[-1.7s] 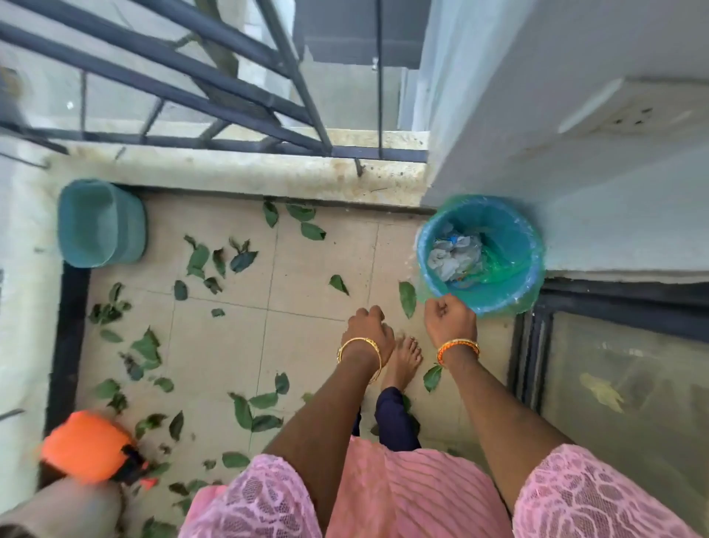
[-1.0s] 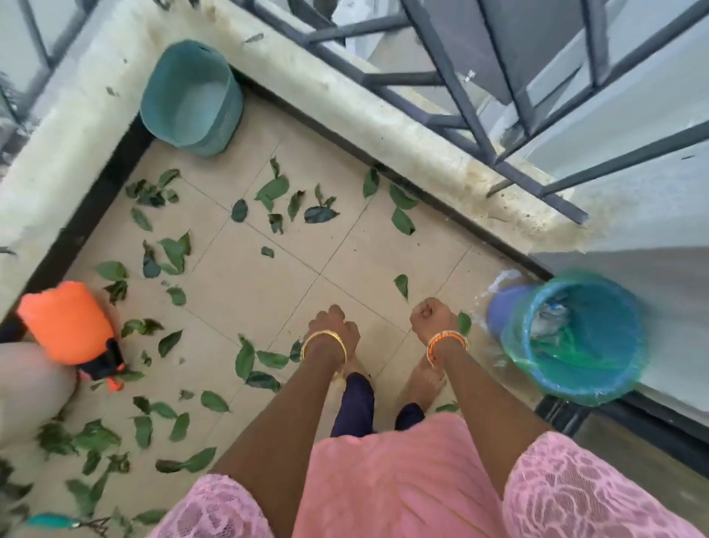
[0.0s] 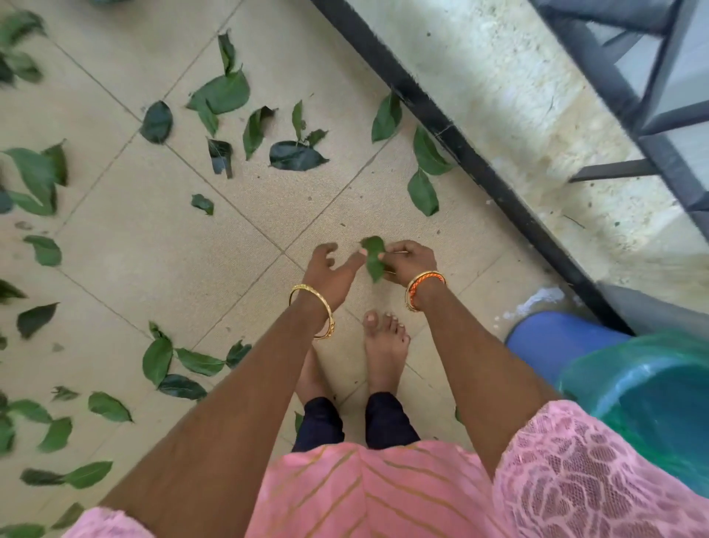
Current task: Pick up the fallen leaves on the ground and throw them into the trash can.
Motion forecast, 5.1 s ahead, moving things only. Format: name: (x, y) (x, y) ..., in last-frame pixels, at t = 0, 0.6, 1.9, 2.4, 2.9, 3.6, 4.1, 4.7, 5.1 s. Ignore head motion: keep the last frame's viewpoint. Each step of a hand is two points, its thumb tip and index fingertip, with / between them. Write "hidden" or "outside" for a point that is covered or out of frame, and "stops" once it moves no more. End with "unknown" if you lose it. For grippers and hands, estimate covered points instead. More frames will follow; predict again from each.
bunch of green leaves: (373, 257) (338, 197) (318, 205) (241, 196) (269, 183) (261, 197) (266, 219) (235, 202) (174, 230)
pointed green leaf: (387, 118) (387, 118) (387, 118) (387, 109) (334, 153) hidden hidden hidden hidden
left hand: (365, 246)/(344, 244) (330, 206)/(353, 199) (323, 177)/(339, 206) (240, 174)/(251, 198) (262, 147)/(288, 167) (252, 186)/(261, 182) (264, 178)/(277, 202) (219, 178)/(230, 185) (146, 197)/(184, 215)
right hand: (379, 259)/(383, 252) (424, 205)/(422, 172) (340, 206)/(335, 196) (362, 137)/(351, 98) (332, 144)/(321, 138) (305, 173)/(286, 132) (327, 149)/(321, 156) (221, 181)/(188, 152) (193, 188)/(191, 189)

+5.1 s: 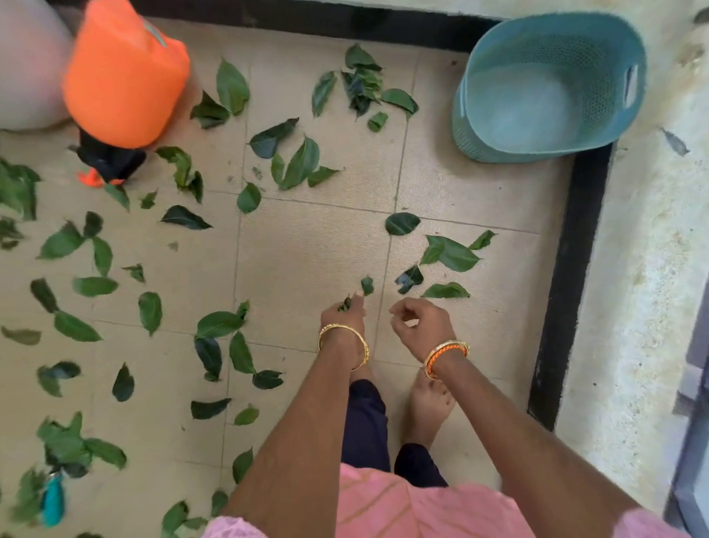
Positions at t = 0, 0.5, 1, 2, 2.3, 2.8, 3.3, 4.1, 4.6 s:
bunch of green leaves: (347, 304) (314, 285) (360, 308) (365, 285) (355, 263) (352, 266) (392, 289) (375, 287) (410, 288)
torn dark leaf: (409, 278) (409, 278) (409, 278) (378, 280) (360, 259) hidden hidden hidden hidden
round dark leaf: (402, 223) (402, 223) (402, 223) (402, 223) (402, 223) (398, 231) (401, 274) hidden hidden
left hand: (363, 284)/(366, 310) (314, 285)/(319, 294) (365, 283)/(372, 309) (370, 272)/(374, 289) (352, 260)/(359, 268) (365, 255)/(358, 267) (398, 260)/(402, 268) (383, 268)/(381, 281) (439, 256)/(424, 277)
right hand: (397, 319)/(393, 313) (369, 305)/(364, 295) (376, 295)/(381, 261) (375, 292)/(380, 284) (400, 252)/(398, 238) (413, 238)/(404, 233) (401, 280)/(399, 276) (442, 282)/(457, 283) (418, 277)/(411, 278)

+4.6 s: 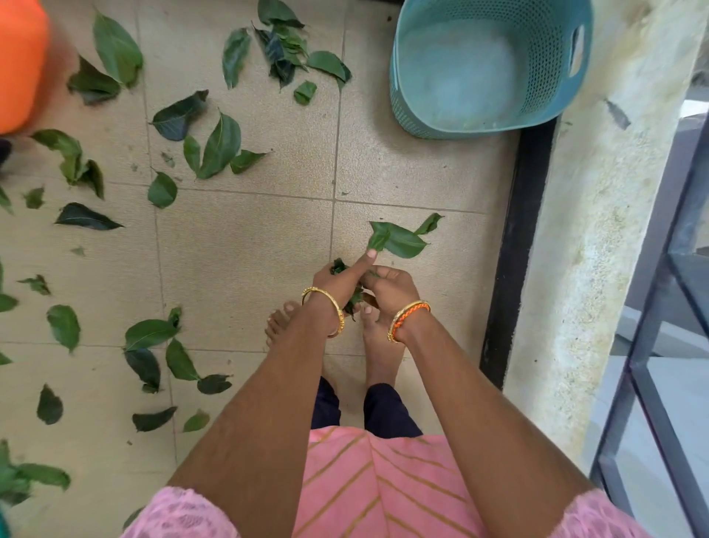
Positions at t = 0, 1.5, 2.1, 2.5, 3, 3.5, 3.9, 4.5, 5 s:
bunch of green leaves: (349, 288) (332, 277) (260, 245) (177, 191) (220, 153) (231, 135) (226, 92) (243, 124) (254, 161)
broad green leaf cluster: (399, 238) (363, 239) (263, 200) hidden hidden hidden hidden hidden hidden
clump of dark and green leaves: (282, 50) (282, 50) (282, 50) (282, 50) (280, 48) (279, 34) (214, 72) hidden hidden
left hand: (377, 252)/(364, 274) (334, 261)/(335, 247) (268, 212)/(278, 217) (187, 165)/(174, 160) (213, 156)/(210, 146) (220, 91)/(229, 117) (209, 24)/(218, 98) (247, 103)/(242, 108) (259, 144)/(251, 139)
right hand: (357, 275)/(349, 276) (366, 247)/(370, 238) (276, 221)/(268, 188) (256, 129)/(243, 116) (285, 88)/(274, 44) (275, 46)/(268, 37) (238, 86)/(224, 67) (275, 94)/(287, 66) (301, 104)/(303, 86)

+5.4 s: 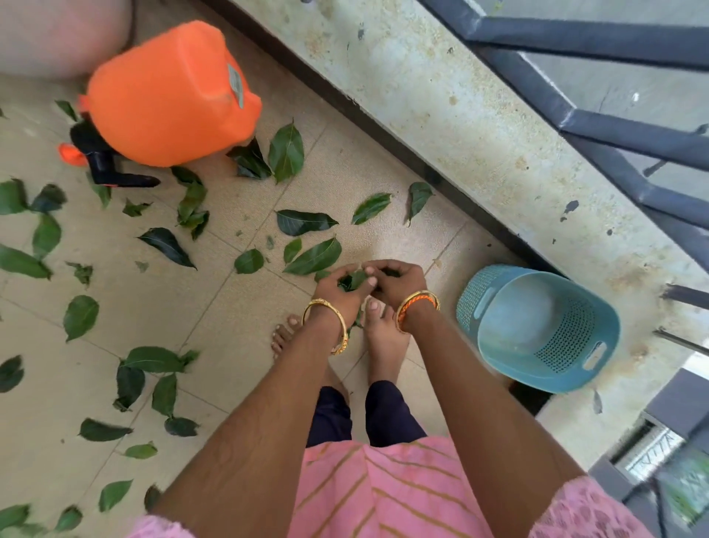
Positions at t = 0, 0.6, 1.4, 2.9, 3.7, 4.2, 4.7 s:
bunch of green leaves: (353, 284) (332, 268) (321, 290) (259, 324) (268, 322) (244, 344) (242, 338)
slender green leaf: (371, 207) (371, 207) (369, 230) hidden hidden hidden hidden
gray-green leaf: (418, 199) (418, 199) (362, 248) hidden hidden hidden hidden
long dark leaf: (305, 222) (305, 222) (305, 222) (296, 240) hidden hidden hidden
small round green leaf: (249, 261) (249, 261) (249, 261) (249, 261) (249, 261) (249, 256) (265, 253)
left hand: (375, 279)/(364, 269) (344, 266)/(337, 266) (314, 260)/(324, 263) (256, 300)/(257, 307) (245, 293)/(260, 303) (225, 318)/(234, 330) (225, 312)/(234, 325)
right hand: (369, 271)/(363, 269) (370, 217)/(390, 221) (361, 236)/(368, 229) (328, 262)/(308, 251) (259, 299)/(248, 284) (244, 266)/(263, 234) (267, 258)/(276, 256)

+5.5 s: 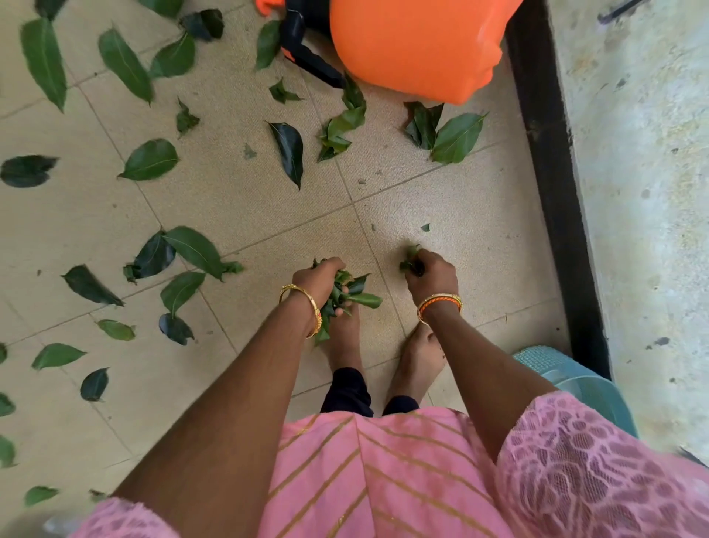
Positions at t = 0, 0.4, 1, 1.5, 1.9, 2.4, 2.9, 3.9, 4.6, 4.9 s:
bunch of green leaves: (346, 294) (378, 323) (352, 463) hidden outside outside outside outside outside hidden
small round green leaf: (411, 261) (404, 297) hidden hidden hidden hidden hidden hidden hidden hidden
left hand: (345, 266)/(347, 282) (375, 290)/(374, 305) (310, 405)/(342, 371) unknown
right hand: (411, 269)/(410, 259) (390, 310)/(384, 294) (301, 526)/outside unknown

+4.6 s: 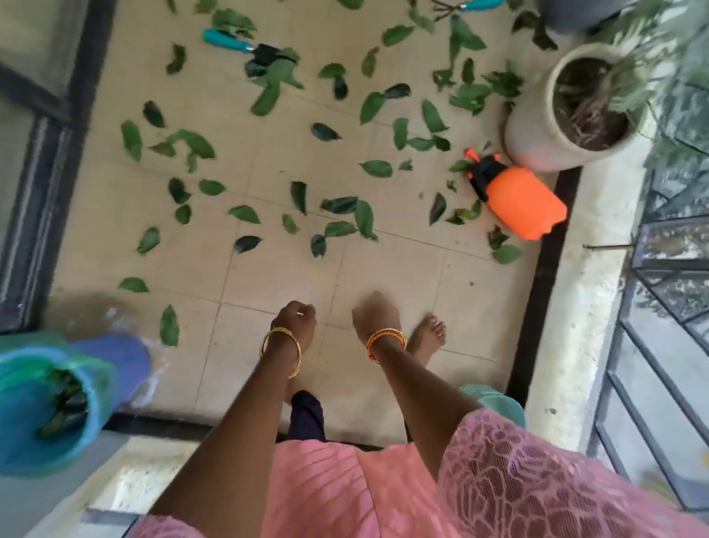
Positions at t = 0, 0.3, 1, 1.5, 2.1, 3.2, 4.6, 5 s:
broad green leaf: (507, 254) (507, 254) (507, 254) (506, 253) hidden hidden (419, 221) (430, 215)
crumpled dark leaf: (497, 237) (497, 237) (497, 237) (497, 237) (497, 237) (478, 243) hidden hidden
curled light green leaves: (465, 213) (465, 213) (465, 213) (465, 213) (465, 213) (465, 213) (457, 225) (444, 225)
left hand: (321, 304)/(325, 312) (447, 279)/(437, 281) (480, 258)/(469, 251) (466, 240)/(460, 239) (515, 232)/(502, 245) (469, 218)/(458, 234) (427, 236)/(431, 234) (448, 204)/(442, 218)
right hand: (370, 308)/(373, 308) (477, 286)/(476, 288) (524, 275)/(521, 273) (500, 257)/(511, 250) (495, 253)/(506, 249) (474, 249)/(477, 241) (459, 248)/(460, 241) (453, 225)/(450, 222)

